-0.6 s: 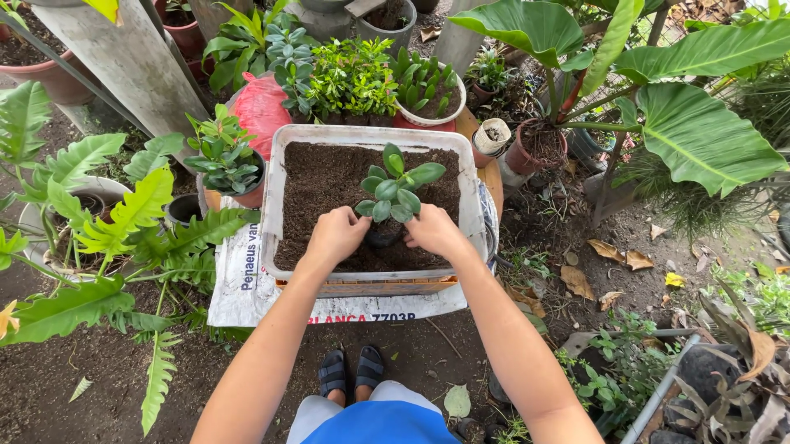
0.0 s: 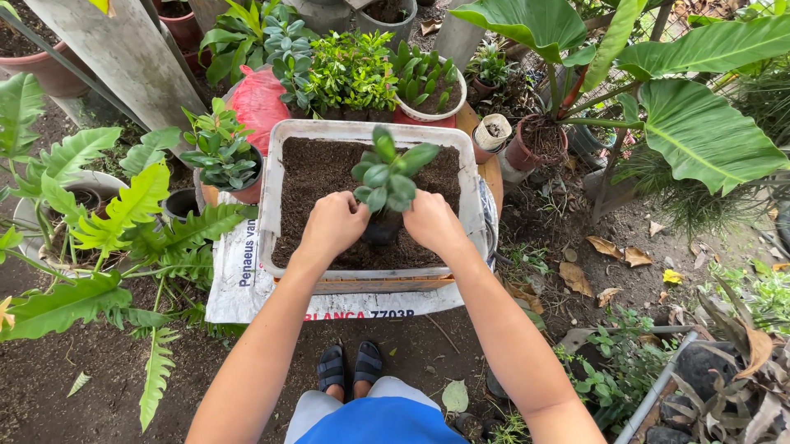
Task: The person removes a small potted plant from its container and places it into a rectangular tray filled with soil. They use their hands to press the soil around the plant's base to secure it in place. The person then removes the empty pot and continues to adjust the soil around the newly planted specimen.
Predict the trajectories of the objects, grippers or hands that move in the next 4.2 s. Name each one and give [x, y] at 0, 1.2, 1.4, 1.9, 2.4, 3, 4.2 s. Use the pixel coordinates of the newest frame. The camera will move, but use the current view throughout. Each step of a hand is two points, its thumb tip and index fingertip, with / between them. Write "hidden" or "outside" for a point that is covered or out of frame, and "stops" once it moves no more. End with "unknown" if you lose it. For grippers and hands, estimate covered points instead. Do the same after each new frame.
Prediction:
left hand: [363, 206]/[353, 212] [366, 219]/[358, 207] [374, 231]/[367, 207] [381, 236]/[361, 213] [372, 225]/[365, 213] [364, 218]/[358, 209] [368, 218]/[358, 216]
right hand: [405, 200]/[404, 201] [401, 215]/[396, 203] [389, 224]/[391, 204] [389, 230]/[387, 219] [393, 223]/[393, 208] [396, 216]/[393, 203] [402, 211]/[403, 206]

